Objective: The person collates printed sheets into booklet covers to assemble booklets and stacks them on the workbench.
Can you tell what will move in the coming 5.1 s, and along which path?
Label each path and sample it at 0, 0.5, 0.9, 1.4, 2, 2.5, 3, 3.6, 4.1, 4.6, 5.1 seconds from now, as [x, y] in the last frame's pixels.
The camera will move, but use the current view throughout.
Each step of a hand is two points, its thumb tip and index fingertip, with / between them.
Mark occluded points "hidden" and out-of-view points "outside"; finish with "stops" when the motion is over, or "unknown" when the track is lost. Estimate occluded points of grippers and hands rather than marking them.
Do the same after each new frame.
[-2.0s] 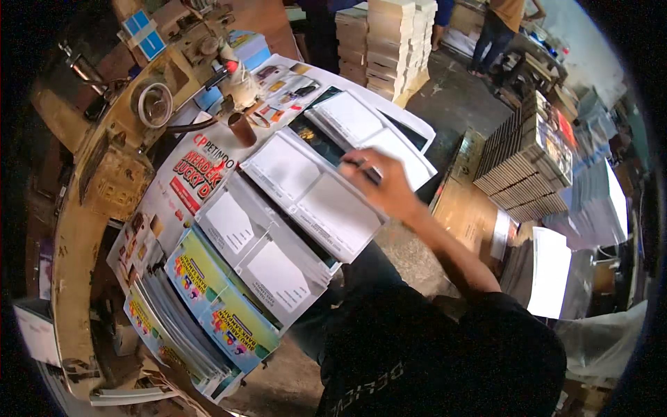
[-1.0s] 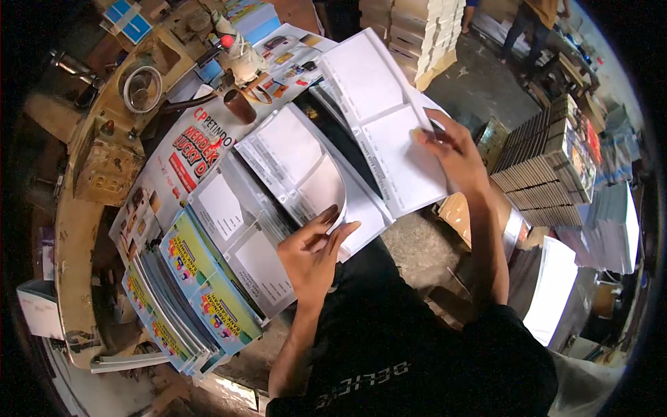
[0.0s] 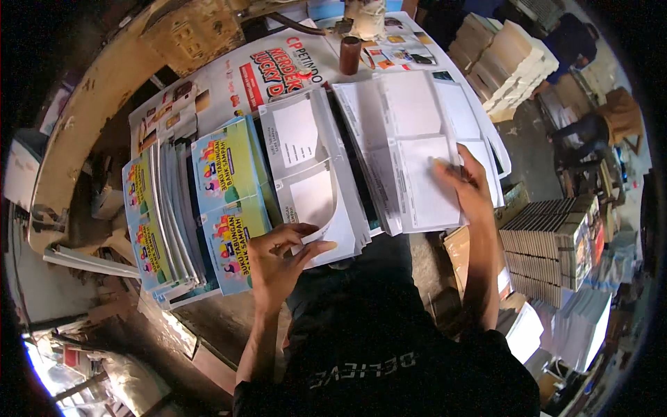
grey title sheet: [302, 174] [325, 167] [318, 165] [270, 193] hidden hidden hidden hidden hidden hidden hidden
colorful booklet cover: [229, 206] [232, 205] [226, 204] [229, 207] [128, 211] [142, 221] stops
white printed sheet: [466, 141] [466, 141] [466, 141] [466, 141] [466, 141] [464, 143] [489, 152] hidden hidden hidden hidden
white printed sheet: hidden [387, 147] [387, 147] [387, 147] [387, 147] [387, 147] [389, 144] [400, 158] [411, 150] hidden hidden
grey title sheet: hidden hidden hidden [299, 170] [299, 170] [299, 170] [299, 170] [304, 171] [300, 166] [330, 168] [328, 168]
left hand: [324, 242]/[308, 248] [273, 272]/[251, 251] [227, 270]/[222, 272] [215, 261]/[207, 245] [136, 250]/[129, 237] [412, 204]/[410, 178] [417, 206]/[403, 203] [373, 238]/[354, 210] [306, 239]/[304, 238] [275, 278]/[257, 244] [245, 279]/[238, 274]
right hand: [431, 168]/[437, 152] [361, 178]/[366, 163] [334, 192]/[337, 170] [242, 231]/[247, 196] [402, 169]/[404, 155] [480, 165]/[499, 156] [501, 171]/[501, 161] [440, 159]/[434, 160] [425, 167]/[436, 148] [361, 165]/[363, 161] [336, 192]/[341, 168]

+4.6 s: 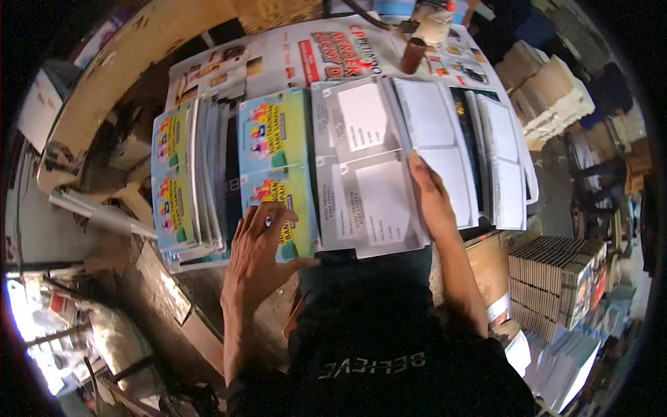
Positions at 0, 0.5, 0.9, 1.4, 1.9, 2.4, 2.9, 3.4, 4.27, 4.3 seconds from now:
grey title sheet: [375, 158] [376, 158] [376, 158] [303, 169] hidden hidden hidden hidden hidden hidden
colorful booklet cover: [275, 172] [273, 176] [266, 174] [257, 172] [249, 175] [163, 154] [170, 172] stops
white printed sheet: [504, 160] [504, 160] [504, 160] [504, 160] [504, 160] [504, 160] [505, 167] [516, 173] hidden hidden
white printed sheet: [438, 149] [438, 149] [438, 149] [438, 149] [438, 149] [438, 149] [438, 148] [443, 150] [454, 164] [456, 164]
left hand: [303, 257]/[294, 218] [271, 252]/[264, 246] [263, 253]/[254, 259] [228, 242]/[228, 242] [234, 211]/[221, 197] [164, 186]/[143, 181] [460, 222]/[463, 181] [456, 210]/[448, 207] [358, 235]/[353, 223] [356, 232]/[352, 226]
right hand: [412, 161]/[409, 158] [384, 182]/[390, 160] [383, 181]/[390, 160] [307, 189]/[318, 164] [267, 215]/[278, 172] [461, 171]/[470, 158] [515, 188]/[531, 185] [526, 196]/[526, 184] [473, 186]/[480, 170] [473, 189]/[478, 167]

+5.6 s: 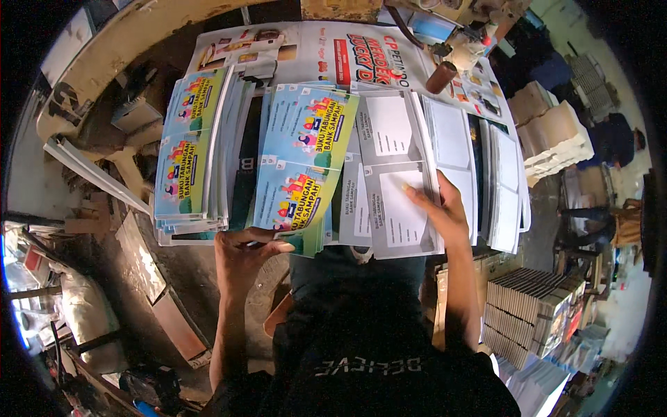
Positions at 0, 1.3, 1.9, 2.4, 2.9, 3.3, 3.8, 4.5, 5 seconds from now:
grey title sheet: [396, 165] [338, 210] hidden hidden hidden hidden hidden hidden hidden
colorful booklet cover: [307, 167] [326, 163] [165, 126] [188, 119] [175, 143] stops
white printed sheet: [502, 188] [502, 188] [502, 188] [494, 183] [507, 203] [512, 191] hidden hidden hidden
left hand: [282, 241]/[277, 234] [275, 218]/[279, 222] [172, 156]/[163, 139] [218, 122]/[201, 101] [457, 236]/[454, 223] [455, 238]/[447, 232] [455, 241]/[451, 223] [374, 225]/[374, 220] [295, 269]/[296, 230]
right hand: [407, 190]/[413, 170] [361, 185]/[373, 165] [349, 216]/[353, 184] [506, 207]/[516, 209] [519, 228]/[525, 226] [524, 216]/[529, 204] [474, 208]/[479, 187] [460, 194]/[468, 173] [437, 181]/[430, 177]

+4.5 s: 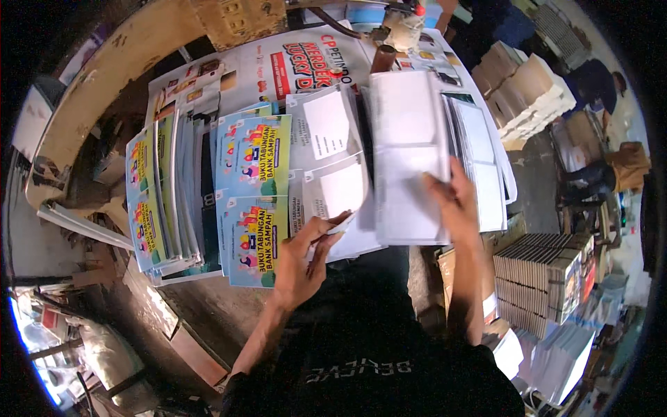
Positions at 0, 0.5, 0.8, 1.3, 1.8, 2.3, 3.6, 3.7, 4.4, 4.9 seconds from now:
grey title sheet: [329, 167] [354, 169] [354, 161] [300, 182] hidden hidden hidden hidden hidden hidden
colorful booklet cover: [255, 198] [254, 197] [247, 189] [253, 185] [254, 192] [156, 180] [147, 193] stops
left hand: [333, 236]/[331, 231] [268, 290]/[259, 254] [250, 266]/[244, 256] [228, 264]/[230, 268] [237, 225]/[225, 211] [152, 205]/[139, 193] [437, 216]/[430, 214] [440, 219]/[433, 214] [416, 220]/[419, 209] [346, 260]/[334, 225]
right hand: [423, 182]/[430, 157] [394, 175]/[391, 170] [372, 187]/[377, 165] [319, 207]/[335, 176] [264, 232]/[272, 194] [241, 216]/[271, 173] [490, 197]/[496, 196] [491, 198]/[495, 194] [486, 187]/[491, 171] [452, 178]/[445, 177]

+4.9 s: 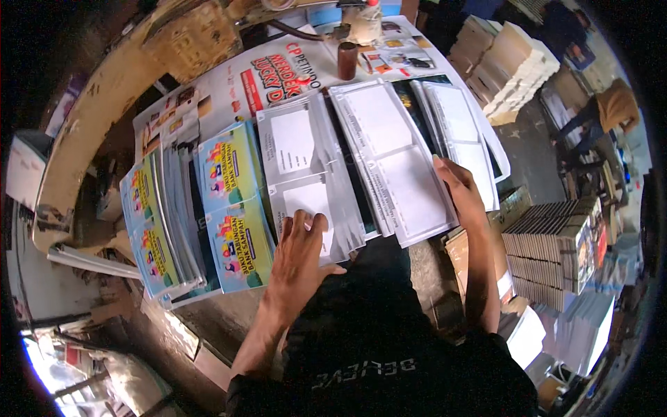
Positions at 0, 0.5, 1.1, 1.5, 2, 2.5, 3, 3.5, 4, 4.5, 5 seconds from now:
white printed sheet: [396, 154] [370, 147] hidden hidden hidden hidden hidden hidden hidden hidden hidden
grey title sheet: [299, 179] [300, 172] [328, 166] [276, 190] hidden hidden hidden hidden hidden hidden hidden
colorful booklet cover: [233, 208] [233, 208] [229, 213] [234, 201] [187, 200] [142, 195] [144, 218] stops
white printed sheet: [461, 143] [461, 143] [461, 143] [461, 143] [461, 143] [462, 143] [467, 150] [478, 145] hidden hidden hidden
white printed sheet: hidden hidden [389, 147] [389, 147] [389, 147] [389, 147] [386, 151] [392, 150] [405, 156] [414, 149] hidden
left hand: [338, 263]/[320, 231] [307, 243]/[304, 241] [256, 288]/[246, 264] [242, 278]/[238, 273] [181, 246]/[169, 230] [136, 226]/[118, 219] [431, 217]/[422, 193] [412, 207]/[402, 210] [383, 238]/[370, 217] [322, 249]/[312, 244] [320, 269]/[309, 252]
right hand: [436, 164]/[431, 164] [390, 181]/[394, 156] [360, 184]/[361, 173] [291, 215]/[298, 188] [242, 254]/[243, 205] [473, 169]/[494, 161] [491, 184]/[497, 182] [497, 175]/[499, 164] [441, 176]/[442, 166] [432, 173]/[440, 156] [364, 208]/[362, 178]

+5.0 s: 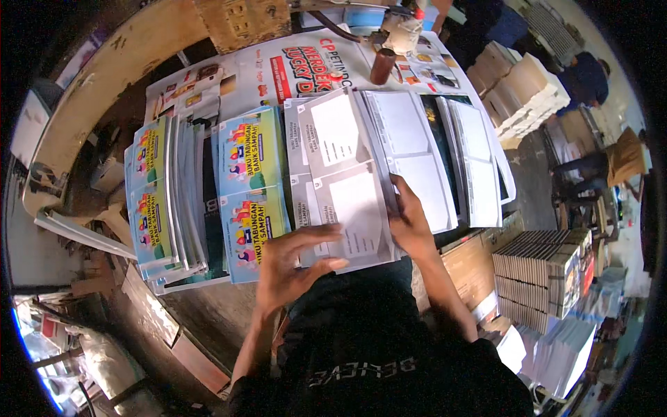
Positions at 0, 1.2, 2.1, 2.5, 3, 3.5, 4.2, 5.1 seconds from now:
colorful booklet cover: [251, 193] [227, 197] [145, 198] stops
white printed sheet: [475, 161] [475, 161] [467, 163] [477, 175] [455, 163] hidden hidden hidden
white printed sheet: [412, 156] [412, 156] [412, 156] [400, 156] [413, 160] [422, 168] hidden hidden
grey title sheet: hidden [323, 172] [323, 172] [323, 172] [323, 172] [320, 178] [357, 171] [291, 187]
left hand: [342, 266]/[332, 248] [214, 238]/[208, 226] [316, 157]/[309, 136] [430, 225]/[424, 208] [435, 230]/[427, 227] [348, 251]/[338, 231] [331, 266]/[320, 232] [241, 270]/[240, 254]
right hand: [384, 211]/[384, 182] [255, 242]/[259, 206] [486, 202]/[501, 193] [497, 209]/[504, 203] [481, 199]/[490, 178] [459, 193]/[460, 188] [393, 204]/[394, 180] [268, 226]/[275, 191]

